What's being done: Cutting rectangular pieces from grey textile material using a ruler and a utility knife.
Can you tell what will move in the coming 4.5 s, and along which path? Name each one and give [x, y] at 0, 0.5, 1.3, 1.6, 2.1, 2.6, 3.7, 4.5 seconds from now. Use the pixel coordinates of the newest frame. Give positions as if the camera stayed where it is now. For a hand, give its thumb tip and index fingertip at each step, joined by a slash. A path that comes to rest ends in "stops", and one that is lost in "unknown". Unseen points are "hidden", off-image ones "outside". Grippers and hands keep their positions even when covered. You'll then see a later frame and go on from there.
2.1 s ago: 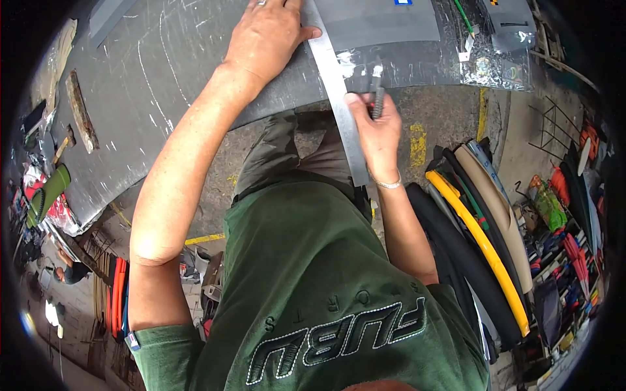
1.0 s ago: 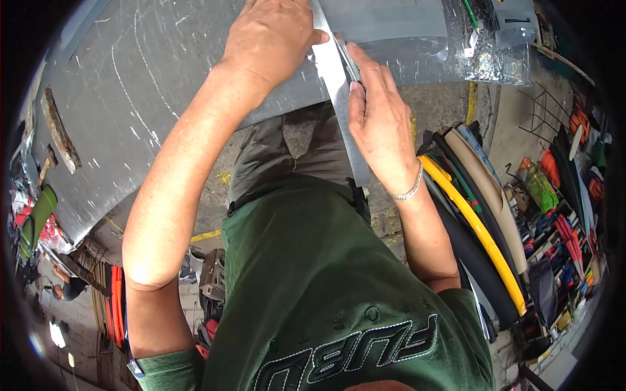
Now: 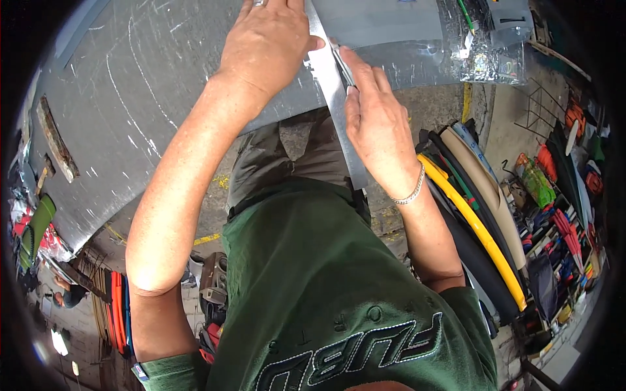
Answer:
utility knife with orange end: [343, 66] [346, 65] [350, 68] [431, 107] [464, 89] [352, 23] [333, 31] [330, 32]
left hand: [318, 38]/outside [327, 38]/[305, 8] [313, 37]/outside [309, 38]/outside [320, 34]/[288, 8] [311, 37]/outside unknown
right hand: [359, 94]/[352, 53] [362, 90]/[354, 48] [367, 94]/[357, 51] [431, 132]/[440, 101] [469, 98]/[476, 71] outside outside outside

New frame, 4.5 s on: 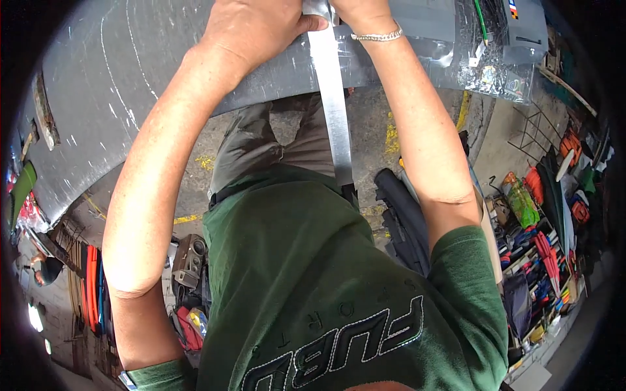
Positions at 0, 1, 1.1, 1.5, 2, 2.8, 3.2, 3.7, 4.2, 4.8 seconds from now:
long steel ruler: [325, 51] [318, 41] [305, 32] [213, 16] [223, 38] [396, 48] [470, 64] outside [316, 41] [317, 47]
utility knife with orange end: [335, 14] [421, 23] [373, 80] [302, 116] [291, 121] [400, 196] [419, 181] [345, 113] [524, 133] [348, 119]
grey textile panel with flag patch: [423, 18] [423, 18] [423, 18] [423, 18] outside outside outside [374, 14] stops
left hand: [319, 21]/outside [320, 23]/outside [306, 15]/outside outside outside unknown
right hand: outside [383, 29]/[401, 20] [352, 84]/[369, 70] [284, 130]/[307, 125] [297, 144]/[299, 120] [393, 183]/[395, 192] [413, 163]/[407, 167] [334, 108]/[353, 104] [504, 166]/[507, 142] [340, 115]/[350, 110]

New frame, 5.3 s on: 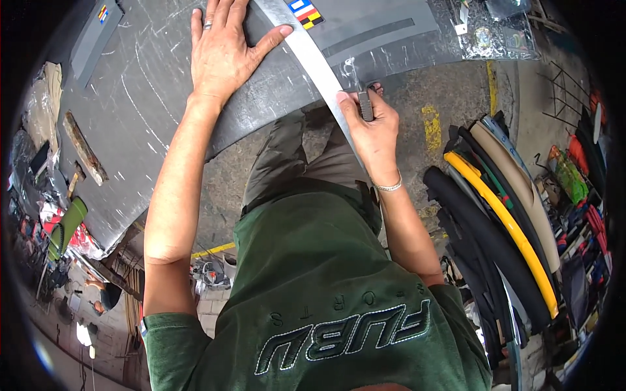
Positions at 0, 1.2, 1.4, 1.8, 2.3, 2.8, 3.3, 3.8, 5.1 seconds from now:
long steel ruler: [311, 59] [310, 57] [309, 57] [309, 52] [297, 40] stops
left hand: [288, 34]/outside [284, 29]/outside [291, 32]/outside [282, 31]/outside [291, 32]/outside [291, 34]/outside [274, 29]/outside [266, 27]/outside [266, 26]/outside

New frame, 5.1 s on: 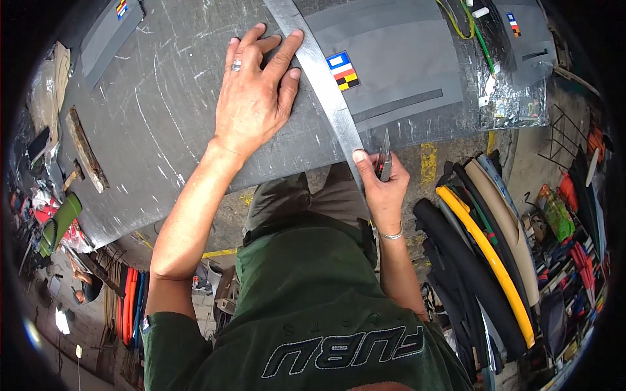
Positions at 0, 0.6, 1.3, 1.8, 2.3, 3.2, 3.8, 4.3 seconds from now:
utility knife with orange end: [385, 161] [387, 158] [384, 146] [383, 148] [383, 148] [354, 73] [345, 69] [342, 69]
left hand: [301, 70]/[308, 35] [290, 65]/[310, 29] [285, 74]/[289, 41] [303, 75]/[302, 39] [323, 77]/[301, 28] [332, 89]/[313, 42] stops
right hand: [360, 154]/[369, 166] [361, 153]/[369, 166] [362, 145]/[370, 154] [362, 146]/[369, 155] [361, 145]/[369, 154] [366, 92]/[367, 52] [354, 88]/[349, 48] [353, 85]/[342, 45]

